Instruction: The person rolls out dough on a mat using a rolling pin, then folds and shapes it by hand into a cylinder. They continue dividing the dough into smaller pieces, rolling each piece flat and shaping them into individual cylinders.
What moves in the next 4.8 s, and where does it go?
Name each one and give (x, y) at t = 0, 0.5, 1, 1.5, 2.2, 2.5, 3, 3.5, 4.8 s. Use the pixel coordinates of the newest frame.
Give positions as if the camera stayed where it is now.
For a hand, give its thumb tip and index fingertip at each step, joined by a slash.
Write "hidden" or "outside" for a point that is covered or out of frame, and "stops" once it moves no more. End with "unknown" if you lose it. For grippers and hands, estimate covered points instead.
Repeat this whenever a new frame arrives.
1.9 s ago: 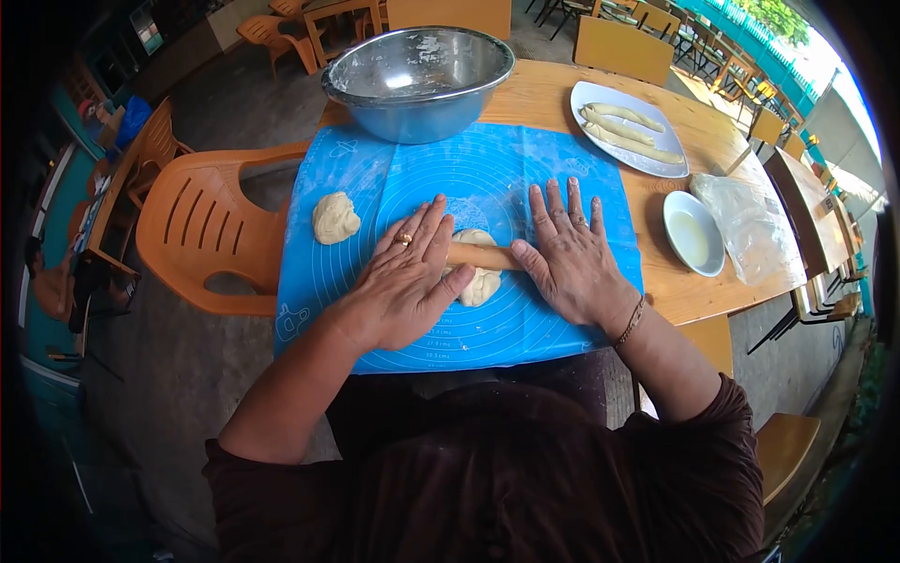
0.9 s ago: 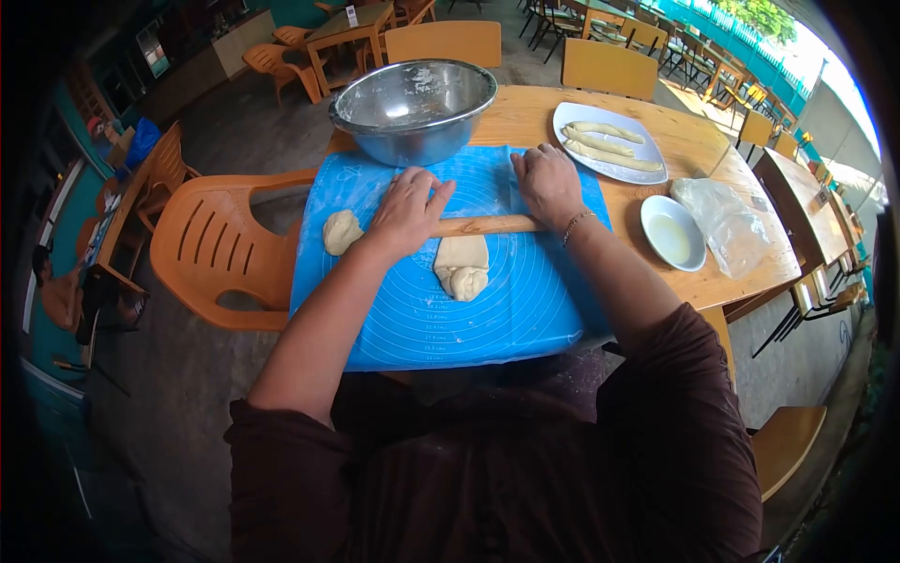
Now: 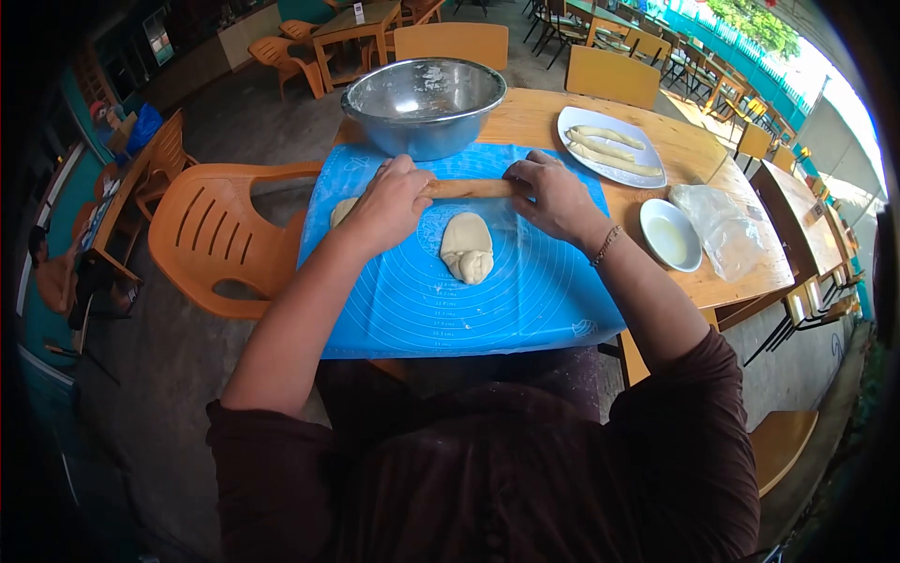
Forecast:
wooden rolling pin: (475, 189) (563, 178) (620, 165) (574, 182) (560, 194) (544, 209) (475, 226) (464, 240) (460, 276)
piece of pale dough: (467, 248) (472, 250) (489, 241) (458, 243) (458, 243) (458, 243) (458, 243) (464, 252) (468, 256)
left hand: (426, 199)/(429, 180) (472, 207)/(456, 149) (488, 226)/(470, 213) (417, 226)/(402, 203) outside unknown
right hand: (517, 199)/(512, 182) (610, 210)/(620, 208) (656, 234)/(651, 225) (615, 235)/(620, 230) (598, 242)/(603, 233) (589, 249)/(591, 236) (497, 195)/(515, 205) (482, 205)/(493, 171) (493, 292)/(515, 228)

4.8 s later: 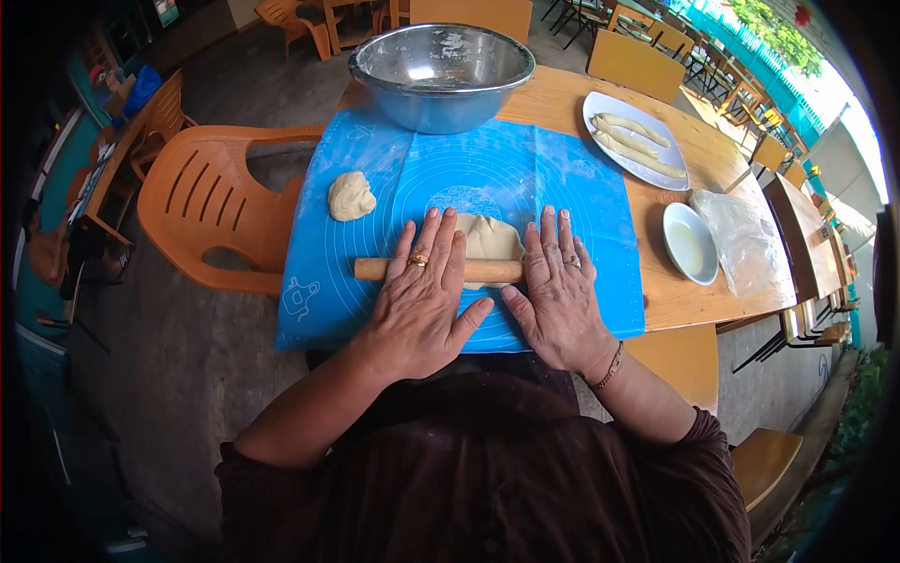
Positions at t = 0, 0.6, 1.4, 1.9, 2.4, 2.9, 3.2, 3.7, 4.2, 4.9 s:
wooden rolling pin: (472, 270) (478, 278) (473, 241) (478, 221) (484, 213) (477, 201) (477, 189) (480, 194) (481, 174) (477, 205)
piece of pale dough: (484, 249) (474, 252) (480, 253) (475, 247) (478, 244) (475, 242) (470, 238) (472, 239) (471, 233) (478, 235)
left hand: (486, 300)/(455, 228) (440, 290)/(469, 258) (473, 218)/(449, 177) (443, 184)/(425, 165) (458, 164)/(437, 143) (466, 169)/(428, 146) (460, 154)/(421, 140) (463, 163)/(428, 143) (452, 161)/(436, 160) (451, 219)/(449, 186)
right hand: (507, 290)/(537, 221) (571, 289)/(551, 261) (508, 198)/(531, 156) (513, 161)/(536, 130) (520, 147)/(528, 153) (504, 159)/(526, 126) unknown

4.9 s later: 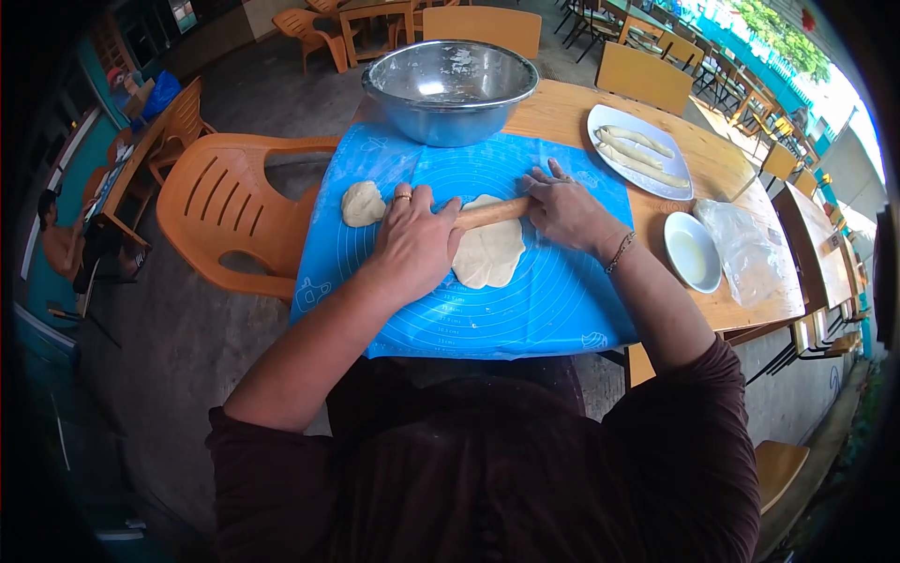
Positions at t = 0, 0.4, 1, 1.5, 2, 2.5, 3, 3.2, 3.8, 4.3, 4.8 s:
wooden rolling pin: (481, 215) (484, 214) (489, 237) (499, 263) (508, 293) (590, 251) (600, 199) (566, 209) (609, 167) (519, 196) (518, 201)
piece of pale dough: (482, 243) (481, 245) (496, 250) (483, 243) (480, 250) (479, 254) (481, 257) (504, 252) (522, 222) (511, 226) (508, 229)
left hand: (456, 227)/(454, 197) (470, 183)/(439, 182) (486, 224)/(450, 184) (505, 298)/(474, 240) (484, 358)/(491, 300) (490, 190)/(489, 182) (500, 238)/(497, 217) (522, 241)/(513, 219) (502, 196)/(493, 184) (518, 148)/(509, 142) (521, 158)/(501, 152)
right hand: (540, 200)/(525, 175) (497, 163)/(519, 140) (516, 196)/(546, 157) (542, 260)/(570, 215) (569, 321)/(590, 263) (623, 295)/(624, 273) (577, 257)/(573, 247) (537, 275)/(543, 250) (580, 212)/(588, 218) (554, 214)/(542, 192) (540, 152)/(554, 165)

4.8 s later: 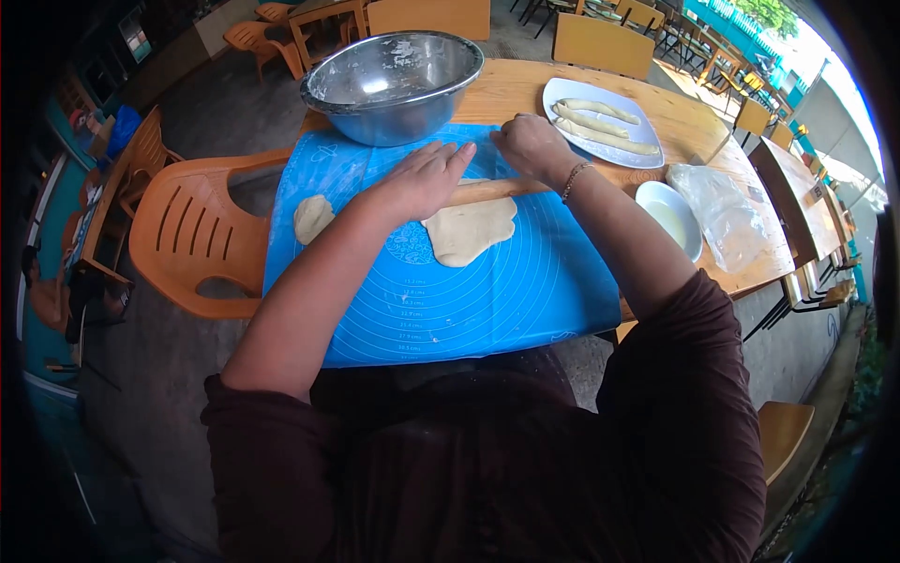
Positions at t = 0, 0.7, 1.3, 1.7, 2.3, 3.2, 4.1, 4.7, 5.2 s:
wooden rolling pin: (475, 191) (472, 210) (469, 238) (476, 253) (477, 287) (470, 216) (445, 244) (443, 292) (439, 312)
piece of pale dough: (468, 222) (470, 235) (478, 227) (470, 233) (467, 240) (467, 247) (463, 249) (456, 255) (457, 261)
left hand: (469, 147)/(451, 143) (479, 174)/(454, 150) (488, 238)/(452, 191) (485, 289)/(462, 225) (464, 354)/(468, 293) (425, 214)/(432, 199) (476, 250)/(441, 205) (459, 363)/(429, 277) (439, 381)/(429, 314)
right hand: (493, 136)/(511, 148) (471, 168)/(499, 131) (483, 212)/(518, 156) (490, 262)/(526, 187) (520, 330)/(527, 261) (523, 229)/(514, 211) (458, 237)/(484, 179) (451, 318)/(477, 238) (466, 353)/(471, 269)

